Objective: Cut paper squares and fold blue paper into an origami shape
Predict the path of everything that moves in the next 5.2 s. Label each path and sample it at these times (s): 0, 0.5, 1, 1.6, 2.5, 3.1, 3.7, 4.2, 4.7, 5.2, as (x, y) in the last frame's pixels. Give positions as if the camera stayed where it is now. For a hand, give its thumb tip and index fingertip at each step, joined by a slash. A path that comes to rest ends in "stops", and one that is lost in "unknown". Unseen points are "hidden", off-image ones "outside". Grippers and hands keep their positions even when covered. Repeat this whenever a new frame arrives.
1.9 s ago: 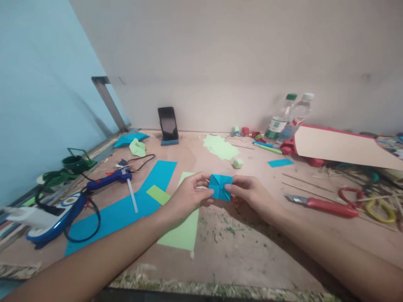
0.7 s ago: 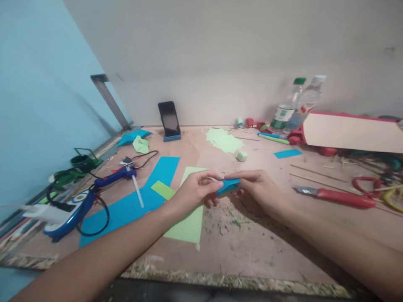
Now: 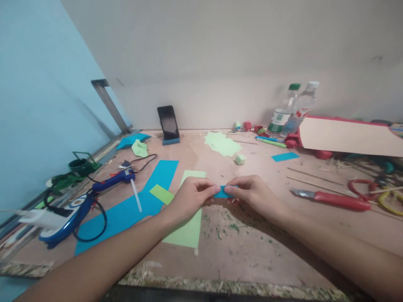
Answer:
folded blue origami paper: (222, 192) (225, 192) (225, 183) (224, 185) (224, 189) (226, 186) stops
left hand: (224, 188)/(220, 196) (227, 198)/(226, 184) (225, 189)/(224, 181) (220, 184)/(220, 184) (224, 185)/(215, 193) (209, 189)/(215, 175) (225, 200)/(225, 195) stops
right hand: (221, 191)/(223, 196) (223, 184)/(225, 198) (222, 187)/(219, 178) (222, 188)/(220, 181) (221, 192)/(222, 194) (224, 185)/(224, 191) stops

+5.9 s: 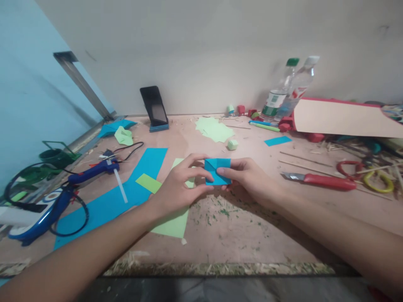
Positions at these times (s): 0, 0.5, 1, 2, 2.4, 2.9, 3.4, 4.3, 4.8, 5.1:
folded blue origami paper: (217, 171) (219, 167) (219, 170) (212, 166) (214, 166) (206, 157) (209, 159) (209, 159) stops
left hand: (216, 185)/(214, 185) (211, 177)/(203, 172) (213, 183)/(217, 176) (208, 170)/(207, 173) (209, 171)/(206, 173) (203, 162)/(198, 164) (205, 164)/(200, 168) (207, 167)/(201, 169) (205, 170)/(198, 166) (205, 168)/(198, 164)
right hand: (215, 170)/(216, 176) (217, 166)/(219, 175) (216, 169)/(220, 179) (213, 172)/(211, 176) (209, 178)/(209, 179) (216, 169)/(223, 162) (214, 170)/(218, 173) (215, 169)/(219, 169) (220, 167)/(221, 164) (219, 167)/(222, 163)

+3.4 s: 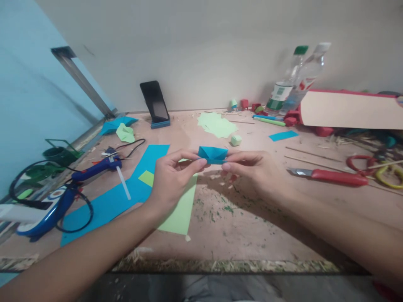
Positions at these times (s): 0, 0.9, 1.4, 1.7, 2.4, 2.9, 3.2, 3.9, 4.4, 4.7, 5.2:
folded blue origami paper: (213, 155) (213, 155) (215, 152) (214, 152) (214, 151) (215, 150) (214, 150) (211, 157) (217, 168) (220, 168) (223, 170)
left hand: (209, 160)/(204, 164) (210, 164)/(204, 165) (209, 167)/(202, 162) (208, 164)/(201, 160) (209, 165)/(202, 162) (210, 165)/(201, 160) (210, 164)/(200, 161) (212, 163)/(206, 152) (216, 173)/(220, 159) (221, 175)/(224, 161) (217, 173)/(221, 167)
right hand: (219, 166)/(223, 169) (219, 165)/(224, 166) (224, 164)/(226, 160) (224, 163)/(226, 159) (224, 163)/(227, 160) (224, 163)/(228, 159) (224, 163)/(227, 160) (215, 174)/(210, 174) (215, 179)/(215, 161) (219, 176)/(212, 171) (218, 176)/(210, 174)

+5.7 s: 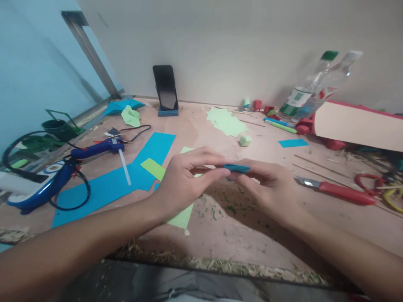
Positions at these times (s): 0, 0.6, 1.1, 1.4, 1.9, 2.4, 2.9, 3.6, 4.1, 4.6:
folded blue origami paper: (237, 169) (237, 170) (238, 170) (238, 171) (241, 161) (242, 163) (243, 163) (247, 169) stops
left hand: (229, 173)/(236, 166) (230, 173)/(232, 170) (230, 174)/(232, 171) (228, 173)/(233, 172) (237, 176)/(231, 177) (235, 181)/(233, 186) (227, 177)/(230, 177) (229, 180)/(234, 179) (230, 183)/(233, 186) (232, 184)/(235, 190)
right hand: (232, 173)/(221, 174) (232, 174)/(224, 176) (231, 174)/(225, 176) (230, 174)/(226, 177) (232, 164)/(232, 167) (232, 164)/(233, 167) (235, 162)/(240, 165) (235, 176)/(236, 179) (236, 178)/(236, 185) (236, 177)/(237, 185)

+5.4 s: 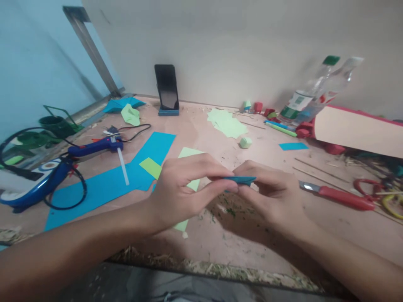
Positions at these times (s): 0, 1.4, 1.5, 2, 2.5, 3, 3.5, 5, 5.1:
folded blue origami paper: (240, 180) (241, 182) (241, 182) (242, 182) (242, 181) (239, 180) (241, 168) (233, 162) (232, 162)
left hand: (236, 184)/(237, 183) (234, 187)/(234, 185) (233, 186)/(234, 186) (235, 187)/(235, 185) (234, 185)/(234, 187) (232, 178)/(232, 187) (232, 182)/(230, 194) (220, 163)/(224, 143) (221, 164)/(225, 146)
right hand: (233, 183)/(229, 192) (235, 183)/(228, 188) (235, 183)/(228, 187) (234, 183)/(226, 187) (235, 184)/(229, 189) (229, 184)/(227, 188) (231, 173)/(232, 174) (235, 166)/(238, 178) (235, 166)/(240, 179)

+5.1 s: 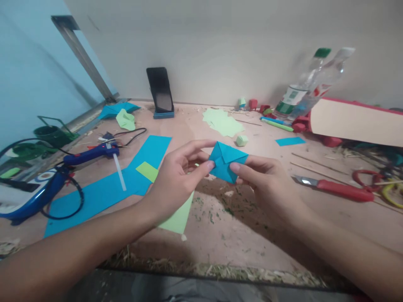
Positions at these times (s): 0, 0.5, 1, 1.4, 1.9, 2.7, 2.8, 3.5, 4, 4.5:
folded blue origami paper: (226, 161) (225, 165) (224, 169) (225, 186) (225, 184) (234, 170) (234, 171) (225, 158) (227, 163) (223, 175)
left hand: (215, 164)/(218, 145) (223, 169)/(222, 169) (219, 167)/(220, 174) (221, 178)/(224, 187) (223, 176)/(221, 187) (229, 192)/(223, 174) (228, 197)/(224, 184) (220, 171)/(220, 178) (218, 175)/(212, 171) (220, 170)/(222, 174)
right hand: (229, 165)/(234, 178) (225, 168)/(231, 180) (220, 176)/(224, 179) (219, 179)/(220, 177) (221, 174)/(223, 182) (229, 161)/(230, 171) (228, 162)/(230, 172) (226, 177)/(218, 167) (225, 175)/(226, 176) (222, 181)/(222, 182)

